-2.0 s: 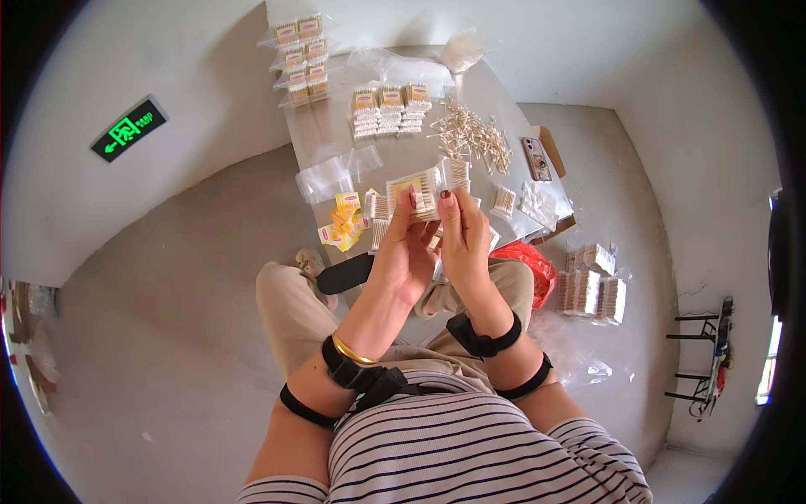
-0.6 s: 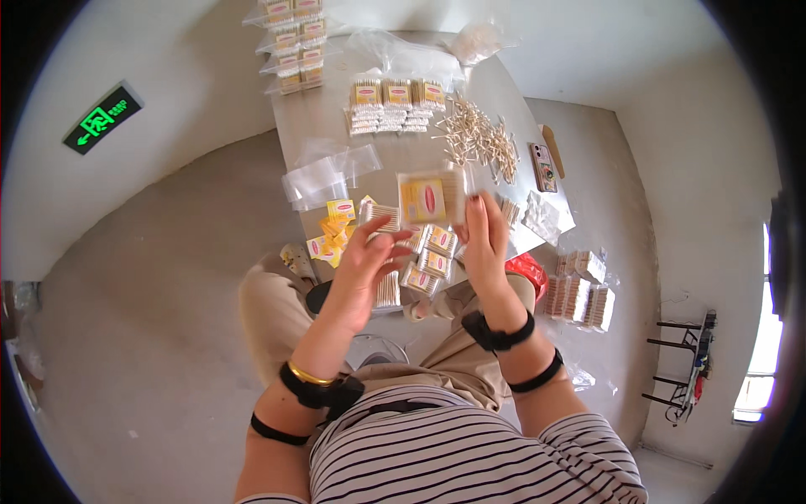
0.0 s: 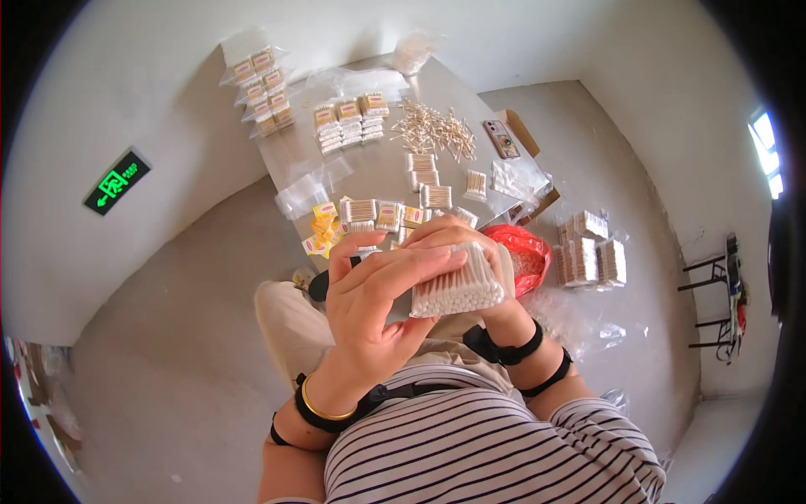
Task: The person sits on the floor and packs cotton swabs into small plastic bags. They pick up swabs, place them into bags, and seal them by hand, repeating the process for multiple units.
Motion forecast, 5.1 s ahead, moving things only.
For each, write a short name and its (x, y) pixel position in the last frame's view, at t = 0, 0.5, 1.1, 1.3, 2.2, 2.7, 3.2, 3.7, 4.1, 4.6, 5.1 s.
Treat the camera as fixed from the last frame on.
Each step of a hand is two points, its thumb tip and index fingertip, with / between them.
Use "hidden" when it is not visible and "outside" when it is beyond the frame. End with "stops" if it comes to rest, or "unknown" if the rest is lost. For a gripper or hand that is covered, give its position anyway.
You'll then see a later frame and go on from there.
clear bag of cotton swabs with yellow label: (458, 280) (456, 308) (452, 324) (445, 322) (447, 305) (451, 296) (450, 291) (457, 306) (453, 301) (453, 301) (437, 309)
left hand: (444, 292)/(434, 254) (451, 331)/(458, 300) (472, 344)/(472, 312) (462, 344)/(466, 316) (452, 325)/(439, 296) (446, 313)/(443, 295) (445, 314)/(438, 285) (452, 330)/(443, 302) (440, 327)/(437, 302) (436, 317)/(423, 299) (449, 338)/(435, 314)
right hand: (432, 280)/(417, 256) (430, 320)/(414, 289) (428, 310)/(412, 294) (427, 311)/(408, 293) (474, 325)/(476, 294) (466, 327)/(472, 286) (466, 314)/(472, 280) (466, 333)/(452, 294) (467, 320)/(453, 293) (469, 330)/(454, 286) (458, 330)/(442, 298)

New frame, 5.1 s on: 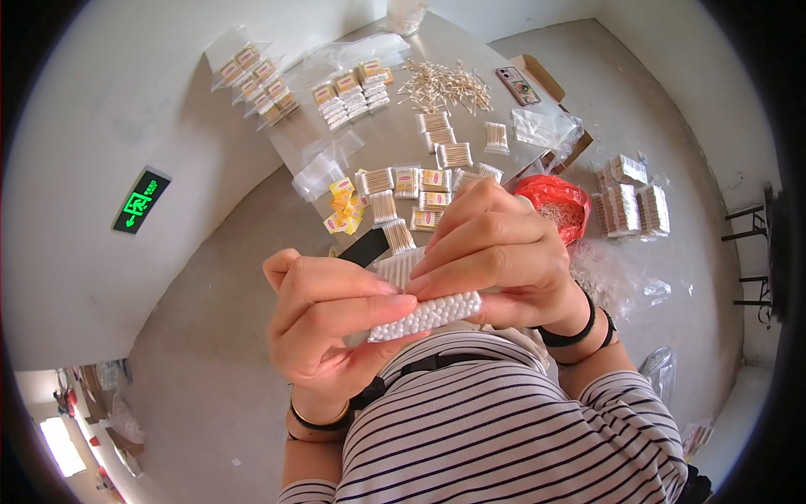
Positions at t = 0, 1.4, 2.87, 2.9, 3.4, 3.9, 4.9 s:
clear bag of cotton swabs with yellow label: (416, 295) (399, 310) (387, 261) (385, 263) (383, 259) (377, 261) (417, 286)
left hand: (438, 324)/(407, 303) (440, 329)/(423, 309) (371, 252)/(369, 233) (371, 251)/(371, 234) (369, 250)/(366, 238) (391, 259)/(356, 236) (392, 297)/(378, 270)
right hand: (440, 318)/(420, 283) (457, 326)/(446, 305) (434, 206)/(436, 228) (431, 209)/(434, 232) (414, 201)/(421, 234) (416, 219)/(420, 237) (397, 254)/(425, 271)

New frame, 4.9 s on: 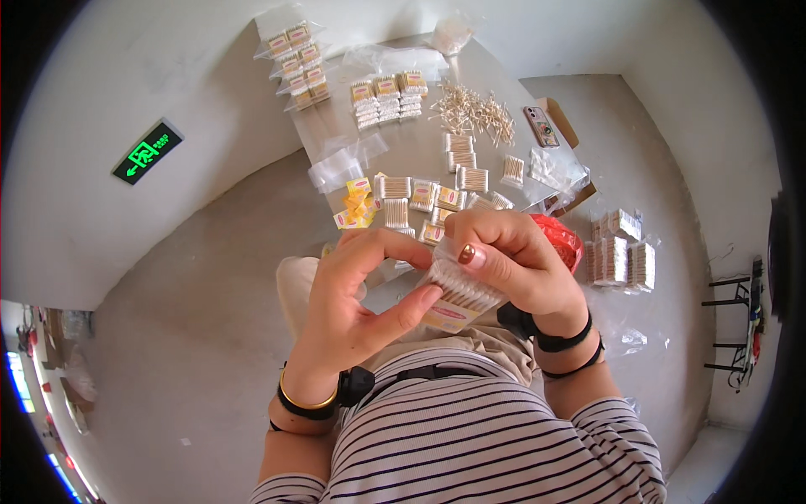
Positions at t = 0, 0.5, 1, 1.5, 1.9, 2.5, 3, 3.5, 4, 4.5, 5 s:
clear bag of cotton swabs with yellow label: (462, 287) (460, 289) (454, 289) (452, 287) (445, 285) (432, 270) (414, 245) (412, 258) (409, 269) (418, 265) (416, 271)
left hand: (432, 295)/(422, 267) (420, 299)/(420, 275) (413, 285)/(410, 259) (416, 271)/(415, 238) (421, 275)/(413, 244) (406, 263)/(398, 232) (409, 252)/(390, 231) (429, 267)/(401, 227) (420, 271)/(405, 224) (411, 260)/(405, 237) (408, 259)/(406, 223)
right hand: (462, 252)/(470, 275) (439, 269)/(469, 271) (432, 258)/(457, 262) (428, 232)/(460, 247) (416, 239)/(447, 253) (394, 223)/(426, 244) (460, 227)/(430, 202) (460, 244)/(433, 217) (457, 252)/(431, 224) (447, 254)/(425, 221) (450, 249)/(431, 222)

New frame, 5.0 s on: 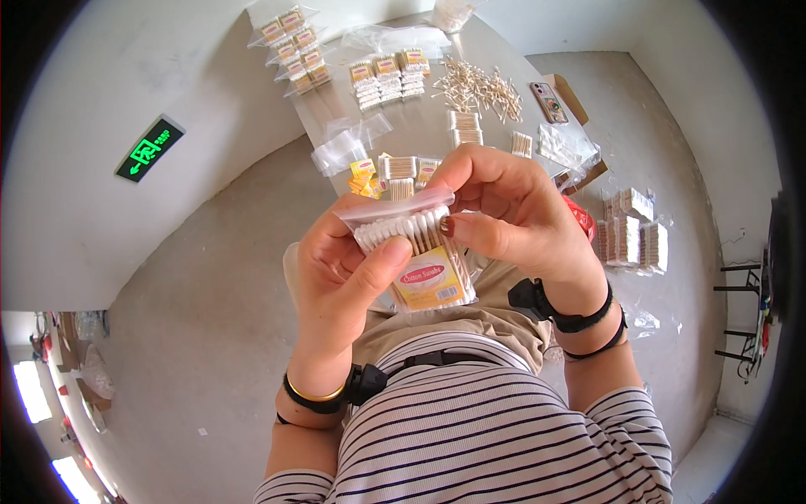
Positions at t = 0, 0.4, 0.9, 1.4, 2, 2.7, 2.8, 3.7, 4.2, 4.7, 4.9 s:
clear bag of cotton swabs with yellow label: (413, 255) (406, 243) (414, 241) (416, 248) (430, 279) (428, 280) (428, 281) (431, 275) (428, 244) (430, 254) (430, 247)
left hand: (404, 241)/(402, 204) (388, 226)/(387, 186) (403, 234)/(398, 198) (422, 261)/(403, 224) (443, 283)/(420, 268) (437, 290)/(436, 278) (435, 291)/(436, 283) (419, 287)/(420, 247) (446, 257)/(422, 224) (451, 256)/(432, 212) (453, 247)/(405, 171)
right hand: (449, 229)/(428, 201) (456, 219)/(423, 184) (459, 222)/(430, 187) (472, 234)/(445, 205) (450, 305)/(477, 264) (468, 306)/(494, 285) (469, 309)/(496, 288) (470, 263)/(474, 248) (476, 242)/(467, 215) stops

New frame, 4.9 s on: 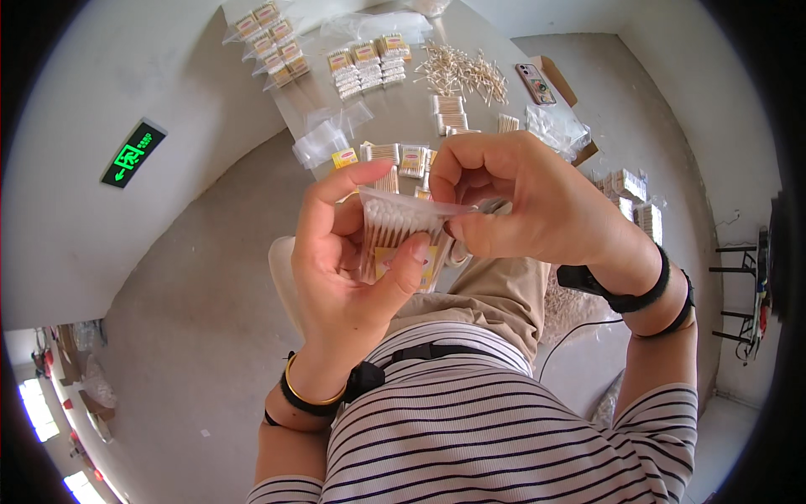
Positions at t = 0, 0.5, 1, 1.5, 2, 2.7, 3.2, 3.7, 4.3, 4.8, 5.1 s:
clear bag of cotton swabs with yellow label: (405, 239) (404, 234) (424, 272) (434, 280) (444, 287) (450, 292) (452, 299) (431, 279) (437, 283) (445, 276) (434, 269)
left hand: (429, 239)/(375, 159) (422, 247)/(362, 167) (437, 290)/(409, 256) (426, 293)/(433, 278) (441, 298)/(436, 291) (457, 328)/(432, 306) (462, 336)/(441, 313) (440, 296)/(413, 258) (443, 312)/(420, 274) (426, 288)/(417, 262) (426, 282)/(375, 215)
right hand: (457, 230)/(445, 208) (463, 245)/(443, 195) (464, 287)/(461, 256) (480, 289)/(467, 264) (478, 294)/(468, 265) (485, 300)/(471, 279) (484, 311)/(469, 290) (470, 308)/(458, 248) (472, 299)/(456, 258) (455, 298)/(445, 244) (447, 287)/(426, 250)

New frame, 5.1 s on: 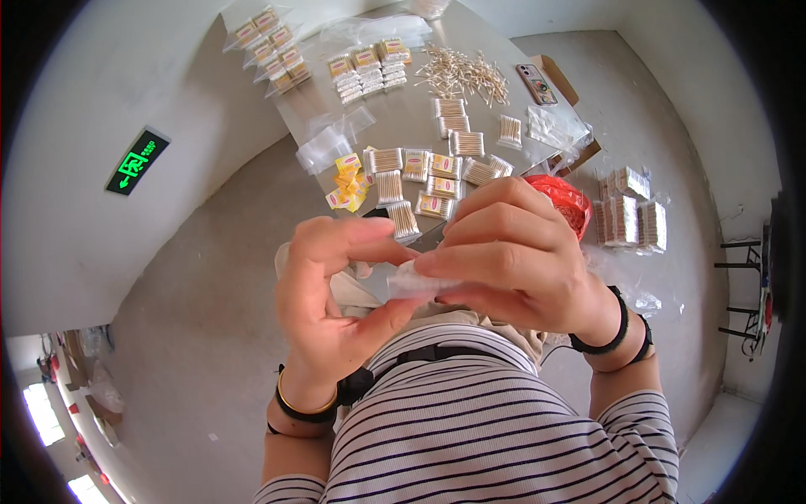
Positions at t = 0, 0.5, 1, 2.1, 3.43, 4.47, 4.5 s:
clear bag of cotton swabs with yellow label: (435, 275) (405, 201) (432, 263) (409, 249) (403, 251) (413, 279) (412, 278)
left hand: (427, 288)/(376, 224) (407, 219)/(341, 165) (431, 279)/(402, 247) (395, 292)/(389, 224) (434, 277)/(389, 206) (441, 297)/(431, 255) (440, 295)/(430, 253)
right hand: (448, 292)/(427, 257) (439, 204)/(433, 178) (420, 275)/(404, 232) (427, 249)/(410, 211) (430, 262)/(411, 207) (433, 277)/(417, 251) (432, 277)/(417, 250)

